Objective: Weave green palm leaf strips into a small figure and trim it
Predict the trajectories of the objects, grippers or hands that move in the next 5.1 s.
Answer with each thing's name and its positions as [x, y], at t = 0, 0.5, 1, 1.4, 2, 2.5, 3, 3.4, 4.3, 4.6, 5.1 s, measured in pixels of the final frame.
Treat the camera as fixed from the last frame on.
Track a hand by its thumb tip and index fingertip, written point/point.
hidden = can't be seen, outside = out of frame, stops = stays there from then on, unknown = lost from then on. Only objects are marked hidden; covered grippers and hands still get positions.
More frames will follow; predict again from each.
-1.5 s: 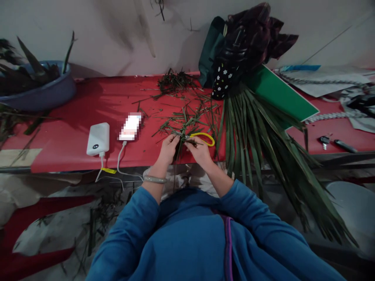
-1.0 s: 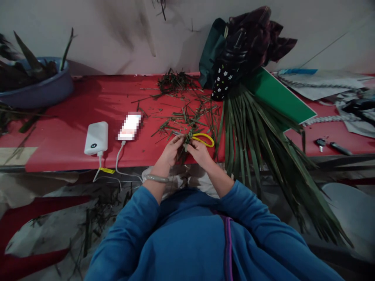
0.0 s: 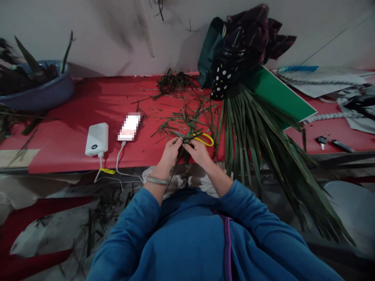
woven green palm leaf figure: [185, 140] [184, 138] [186, 139] [184, 140] [180, 137] [178, 135] [178, 135] [170, 129] [170, 127] [172, 126] [167, 128]
left hand: [184, 139]/[185, 141] [184, 140]/[184, 140] [185, 141]/[185, 138] [183, 139]/[182, 137] [185, 141]/[182, 138] [184, 138]/[182, 137] [180, 136]/[180, 135] [168, 124]/[171, 122] [170, 124]/[172, 127] [172, 125]/[174, 126] [169, 127]/[170, 129]
right hand: [184, 145]/[185, 148] [188, 140]/[188, 140] [189, 140]/[189, 142] [186, 143]/[186, 145] [194, 138]/[195, 135] [192, 135]/[190, 138] [195, 134]/[195, 134] [178, 153]/[179, 153] [185, 156]/[188, 161] [185, 159]/[187, 162] [183, 163]/[184, 166]

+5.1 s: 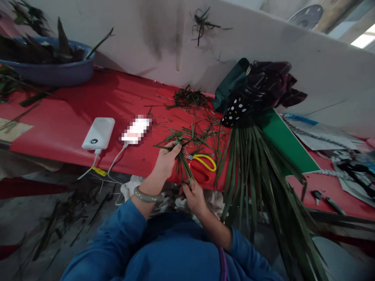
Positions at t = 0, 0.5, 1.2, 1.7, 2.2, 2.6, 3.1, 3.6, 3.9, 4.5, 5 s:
woven green palm leaf figure: [178, 144] [176, 143] [177, 143] [177, 143] [177, 143] [176, 141] [175, 146] [176, 150] [175, 153] [181, 156] [182, 155]
red and yellow handled scissors: [199, 163] [199, 163] [199, 163] [199, 163] [199, 163] [199, 163] [199, 163] [198, 165] [222, 167] [218, 175] [219, 174]
left hand: [181, 145]/[181, 146] [180, 144]/[179, 145] [180, 144]/[179, 145] [180, 143]/[179, 145] [180, 144]/[179, 145] [180, 142]/[178, 143] [172, 142]/[175, 147] [175, 150]/[175, 146] [172, 147]/[175, 148] [179, 149]/[180, 150] [181, 151]/[181, 149]
right hand: [182, 184]/[182, 187] [181, 184]/[180, 187] [180, 185]/[180, 187] [180, 186]/[179, 188] [179, 187]/[179, 189] [180, 189]/[179, 186] [213, 209]/[204, 200] [202, 171]/[199, 159] [216, 176]/[216, 160] [221, 186]/[216, 167] [222, 184]/[215, 168]

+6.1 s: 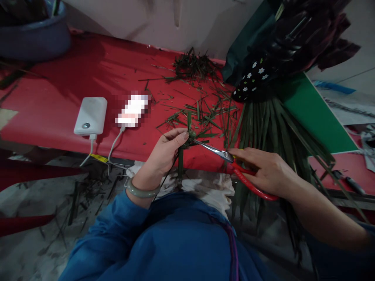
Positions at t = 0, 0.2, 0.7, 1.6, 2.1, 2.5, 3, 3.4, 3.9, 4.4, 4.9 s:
woven green palm leaf figure: [189, 139] [189, 140] [190, 143] [191, 145] [189, 143] [192, 145] [193, 146] [193, 147] [188, 140] [180, 133] [187, 144]
red and yellow handled scissors: [233, 161] [234, 163] [237, 171] [237, 171] [237, 171] [237, 172] [237, 174] [237, 175] [234, 171] [209, 143] [211, 162]
left hand: [188, 133]/[186, 132] [188, 135]/[187, 133] [188, 139]/[187, 136] [190, 141]/[189, 138] [188, 138]/[186, 136] [192, 141]/[190, 138] [192, 143]/[193, 141] [192, 144]/[194, 141] [185, 133]/[186, 133] [181, 131]/[179, 127] [188, 142]/[188, 141]
right hand: [235, 171]/[227, 153] [234, 173]/[225, 155] [237, 183]/[221, 166] [237, 185]/[221, 168] [238, 184]/[223, 165] [237, 184]/[221, 166] [239, 188]/[220, 171] [245, 189]/[223, 174] [235, 186]/[221, 165] [211, 153]/[211, 141] [196, 146]/[190, 134]

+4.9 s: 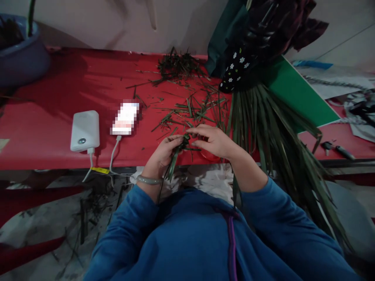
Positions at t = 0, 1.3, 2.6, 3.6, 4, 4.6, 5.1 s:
woven green palm leaf figure: [184, 142] [183, 142] [177, 130] [176, 127] [174, 127] [181, 134] [171, 124]
left hand: [184, 139]/[185, 138] [185, 139]/[185, 138] [174, 133]/[174, 126] [181, 135]/[177, 133] [179, 133]/[177, 133] [178, 134]/[178, 133] [172, 131]/[170, 131]
right hand: [193, 142]/[185, 131] [189, 140]/[185, 136] [187, 150]/[183, 147] [195, 140]/[192, 138] [195, 143]/[192, 141] [187, 152]/[189, 155] [178, 162]/[176, 157]

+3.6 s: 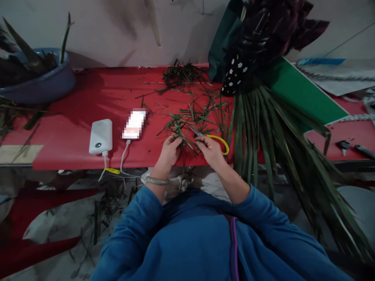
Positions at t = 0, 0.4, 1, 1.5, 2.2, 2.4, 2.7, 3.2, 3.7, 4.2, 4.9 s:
left hand: [183, 138]/[180, 136] [181, 136]/[179, 136] [181, 137]/[180, 136] [175, 134]/[174, 134] [174, 133]/[173, 135] [174, 133]/[173, 135] [174, 132]/[173, 135] [174, 133]/[174, 133] [180, 138]/[181, 136] stops
right hand: [197, 142]/[194, 140] [196, 144]/[194, 143] [189, 153]/[191, 156] [181, 163]/[180, 159] [185, 166]/[179, 164] [183, 167]/[178, 166] [184, 168]/[179, 166] [195, 162]/[190, 160] [202, 159]/[199, 157] [211, 153]/[207, 150] [207, 176]/[200, 168]

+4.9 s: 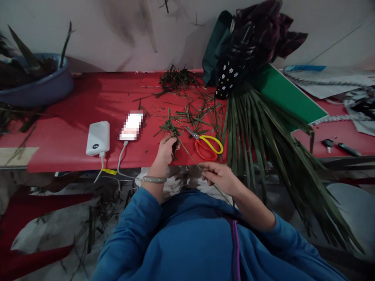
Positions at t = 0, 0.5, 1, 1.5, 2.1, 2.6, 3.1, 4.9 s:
right hand: [203, 174]/[196, 166] [199, 180]/[193, 175] [185, 154]/[181, 153] [187, 153]/[182, 151] [184, 157]/[180, 155] [187, 155]/[182, 153] [185, 158]/[180, 156] [209, 150]/[206, 143]

